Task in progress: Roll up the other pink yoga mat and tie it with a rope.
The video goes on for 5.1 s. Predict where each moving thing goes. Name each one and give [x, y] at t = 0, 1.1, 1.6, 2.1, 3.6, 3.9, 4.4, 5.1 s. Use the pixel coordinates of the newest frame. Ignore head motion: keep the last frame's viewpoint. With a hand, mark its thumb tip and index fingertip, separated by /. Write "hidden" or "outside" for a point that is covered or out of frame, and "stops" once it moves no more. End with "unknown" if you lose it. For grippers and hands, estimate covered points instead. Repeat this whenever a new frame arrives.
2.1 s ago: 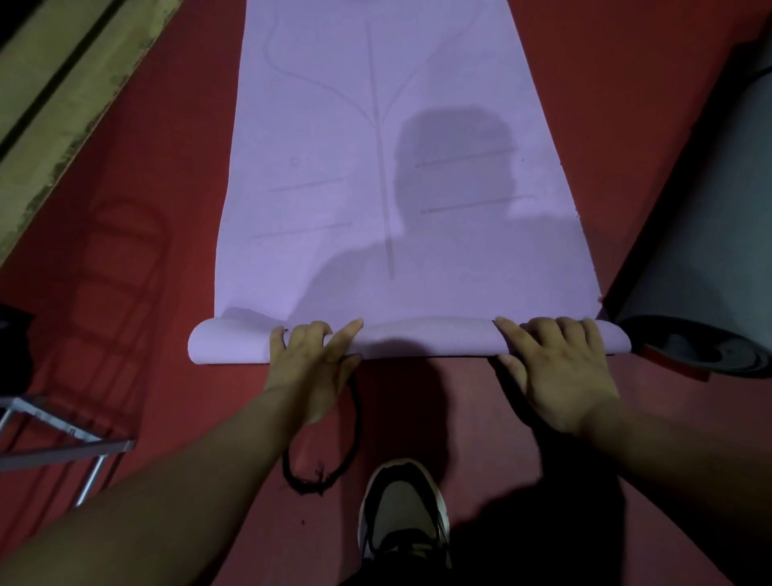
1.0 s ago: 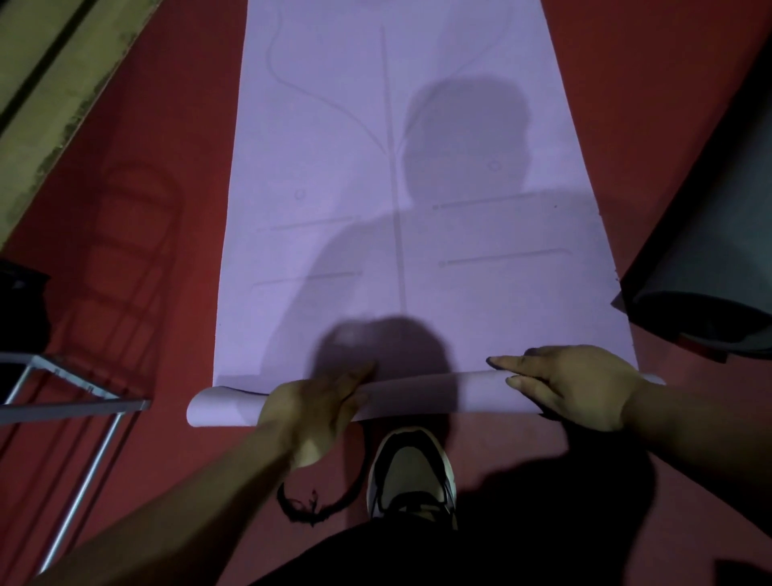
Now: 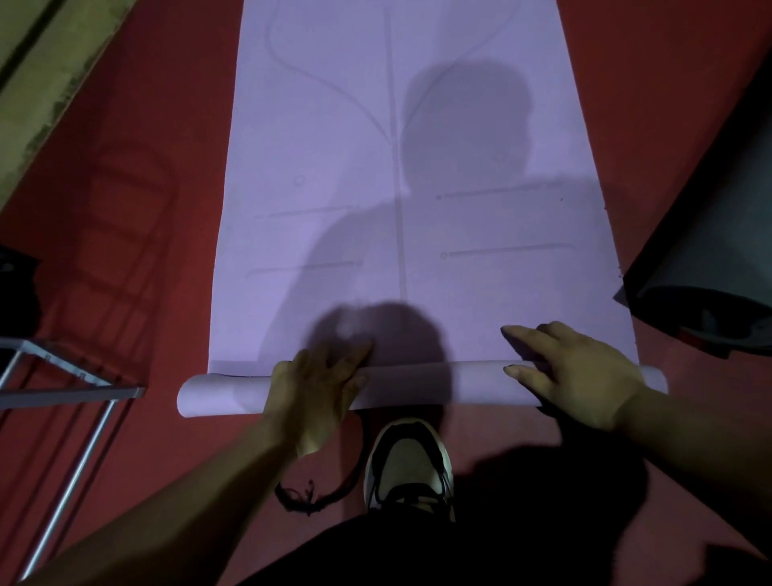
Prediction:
pink-lilac yoga mat: [413, 221] [411, 207] [412, 199] [414, 191] [413, 168] [414, 164] [414, 160] [403, 179]
left hand: [360, 372]/[366, 338] [370, 365]/[373, 342] [369, 368]/[370, 317] [363, 350]/[363, 308] [362, 321]/[356, 282] [360, 325]/[351, 282] [362, 314]/[355, 272] [350, 354]/[343, 310]
right hand: [514, 364]/[509, 328] [500, 380]/[494, 344] [501, 355]/[492, 328] [490, 351]/[482, 321] [477, 329]/[473, 287] [476, 314]/[463, 271] [482, 322]/[478, 273] [466, 350]/[452, 306]

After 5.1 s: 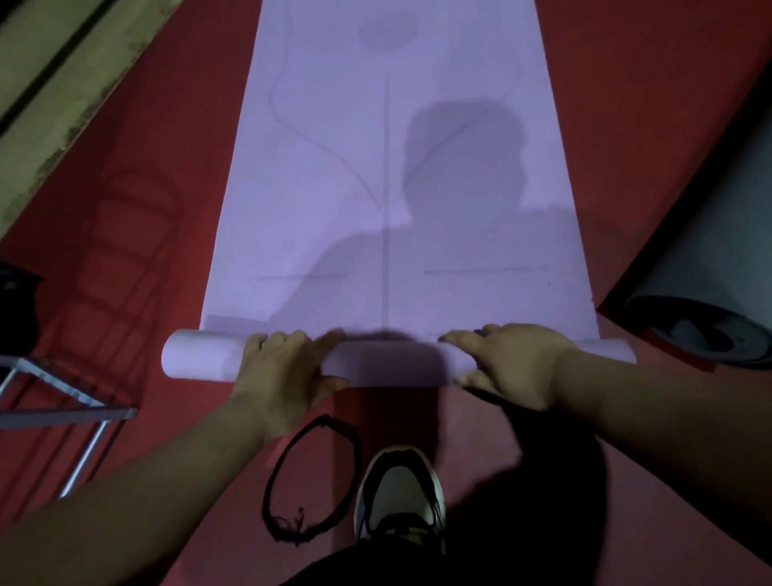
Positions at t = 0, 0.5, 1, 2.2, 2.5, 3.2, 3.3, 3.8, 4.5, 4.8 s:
pink-lilac yoga mat: [399, 210] [401, 239] [400, 235] [403, 216] [402, 207] [404, 200] [404, 199] [402, 199] [402, 185] [402, 187]
left hand: [344, 379]/[339, 335] [346, 412]/[345, 362] [342, 418]/[329, 368] [352, 373]/[345, 329] [352, 357]/[351, 315] [353, 356]/[349, 311] [354, 352]/[350, 307] [356, 357]/[345, 305] [366, 321]/[357, 277] [369, 339]/[349, 279]
right hand: [458, 378]/[446, 333] [467, 439]/[460, 383] [462, 407]/[450, 355] [469, 406]/[454, 355] [465, 382]/[454, 336] [460, 363]/[445, 314] [463, 363]/[446, 316] [469, 354]/[451, 304] [472, 345]/[465, 299] [472, 338]/[464, 294]

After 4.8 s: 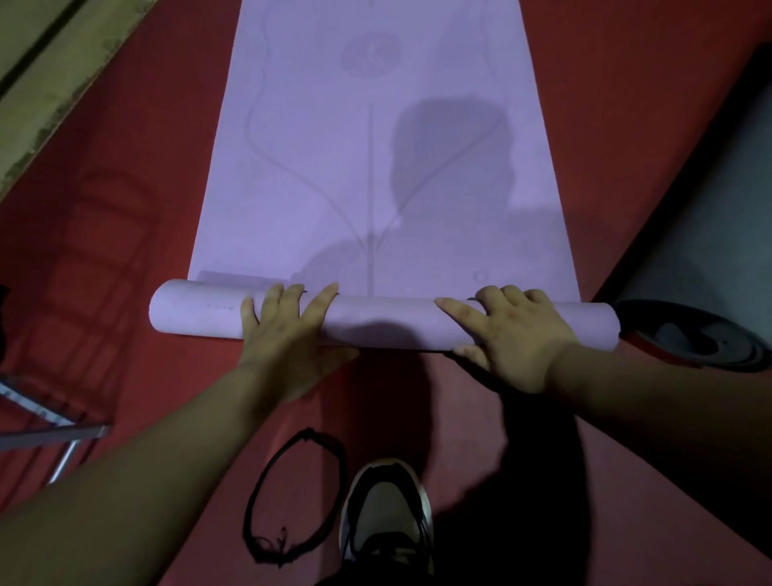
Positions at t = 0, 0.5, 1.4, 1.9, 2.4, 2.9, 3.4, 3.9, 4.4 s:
pink-lilac yoga mat: [384, 191] [377, 206] [369, 249] [373, 242] [374, 239] [371, 229] [366, 219] [365, 204] [362, 198]
left hand: [352, 349]/[331, 286] [336, 372]/[326, 325] [333, 427]/[339, 372] [342, 425]/[336, 356] [341, 403]/[332, 334] [345, 404]/[337, 341] [345, 381]/[341, 325] [353, 377]/[345, 323] [350, 372]/[337, 316]
right hand: [458, 346]/[450, 300] [455, 379]/[439, 328] [458, 464]/[446, 397] [456, 431]/[445, 370] [457, 434]/[446, 374] [458, 417]/[439, 355] [451, 408]/[432, 344] [448, 396]/[439, 332] [448, 384]/[438, 322]

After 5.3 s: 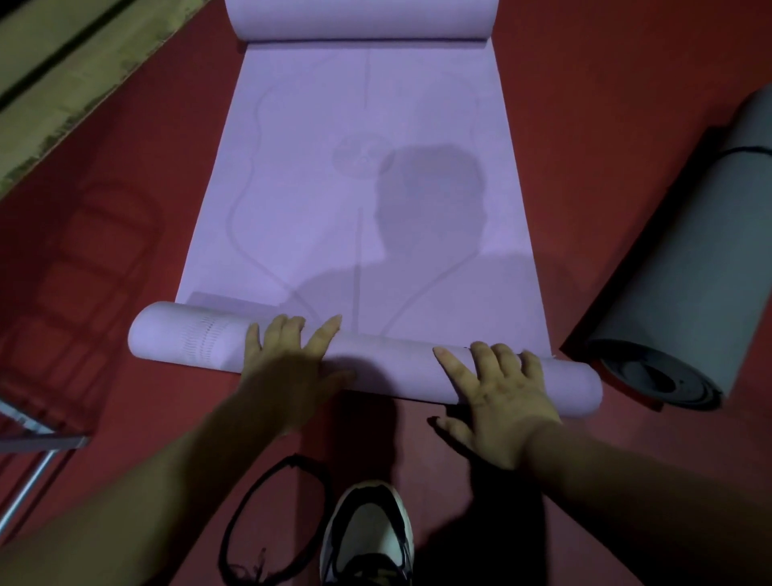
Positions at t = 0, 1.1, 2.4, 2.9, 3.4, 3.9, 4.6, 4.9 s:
pink-lilac yoga mat: [364, 217] [370, 205] [359, 283] [359, 278] [362, 272] [361, 265] [360, 258] [361, 252]
left hand: [349, 378]/[329, 327] [364, 341]/[341, 289] [349, 470]/[334, 397] [353, 467]/[341, 395] [359, 438]/[361, 372] [361, 422]/[369, 373] [371, 396]/[366, 362] [373, 377]/[368, 354]
right hand: [438, 419]/[446, 352] [432, 370]/[447, 288] [448, 490]/[438, 410] [439, 457]/[449, 408] [442, 429]/[455, 395] [432, 459]/[444, 399] [433, 421]/[442, 366] [432, 429]/[442, 374]

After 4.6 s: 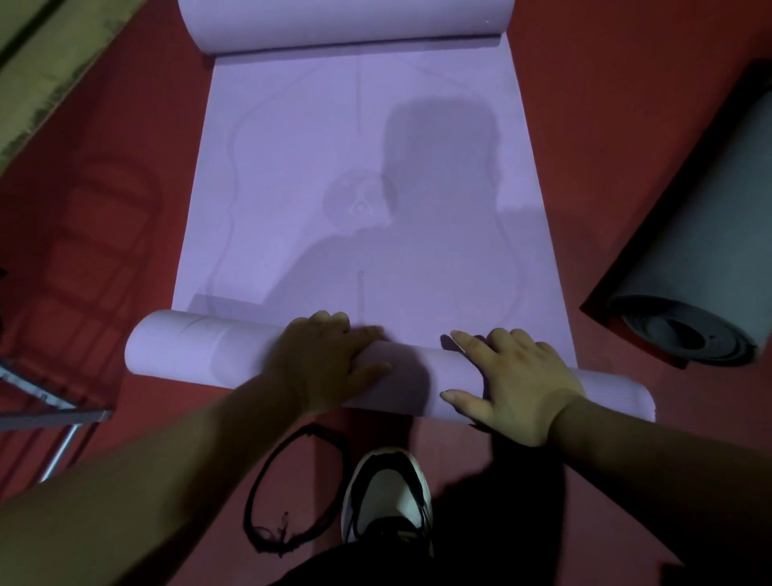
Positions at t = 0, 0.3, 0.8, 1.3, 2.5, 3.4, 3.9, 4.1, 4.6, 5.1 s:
pink-lilac yoga mat: [368, 222] [369, 216] [372, 206] [373, 201] [373, 195] [375, 185] [380, 187] [379, 189] [386, 184] [381, 178]
left hand: [385, 364]/[378, 331] [387, 346]/[380, 322] [381, 382]/[361, 323] [379, 362]/[371, 307] [385, 354]/[372, 295] [378, 335]/[366, 271] [377, 321]/[359, 255] [378, 326]/[360, 259] [381, 304]/[368, 243] [381, 305]/[367, 239]
right hand: [450, 387]/[457, 332] [449, 396]/[457, 340] [451, 380]/[453, 327] [455, 387]/[455, 333] [458, 361]/[459, 295] [459, 345]/[464, 279] [461, 338]/[462, 273] [462, 334]/[462, 267] [464, 332]/[465, 269] [464, 316]/[462, 251]

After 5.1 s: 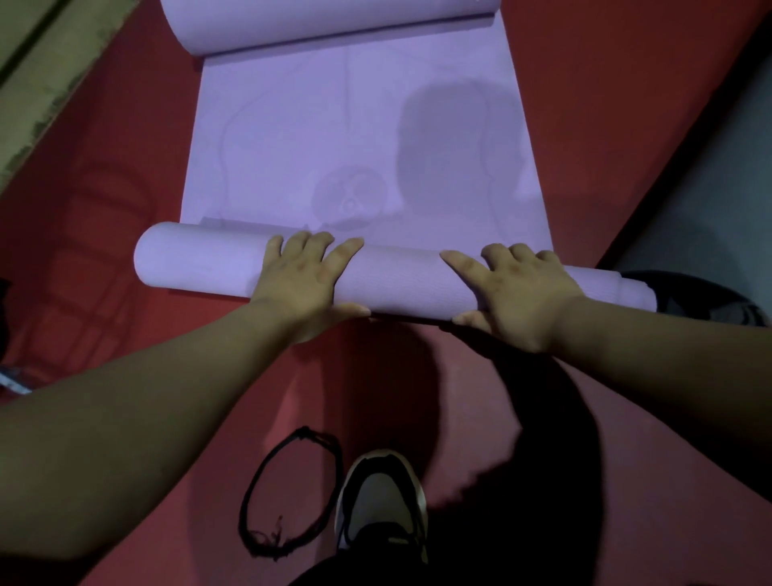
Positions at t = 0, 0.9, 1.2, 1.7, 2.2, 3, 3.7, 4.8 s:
pink-lilac yoga mat: [362, 173] [344, 254] [339, 251] [342, 240] [336, 231] [329, 222] [332, 211] [333, 198]
left hand: [368, 305]/[353, 236] [369, 425]/[370, 354] [373, 420]/[365, 341] [378, 393]/[368, 327] [377, 396]/[364, 321] [381, 374]/[354, 300] [383, 336]/[361, 276] [367, 336]/[345, 258]
right hand: [454, 314]/[451, 246] [454, 444]/[449, 371] [452, 415]/[442, 347] [446, 431]/[440, 346] [444, 402]/[434, 322] [443, 371]/[435, 296] [443, 366]/[436, 287] [443, 332]/[436, 256]

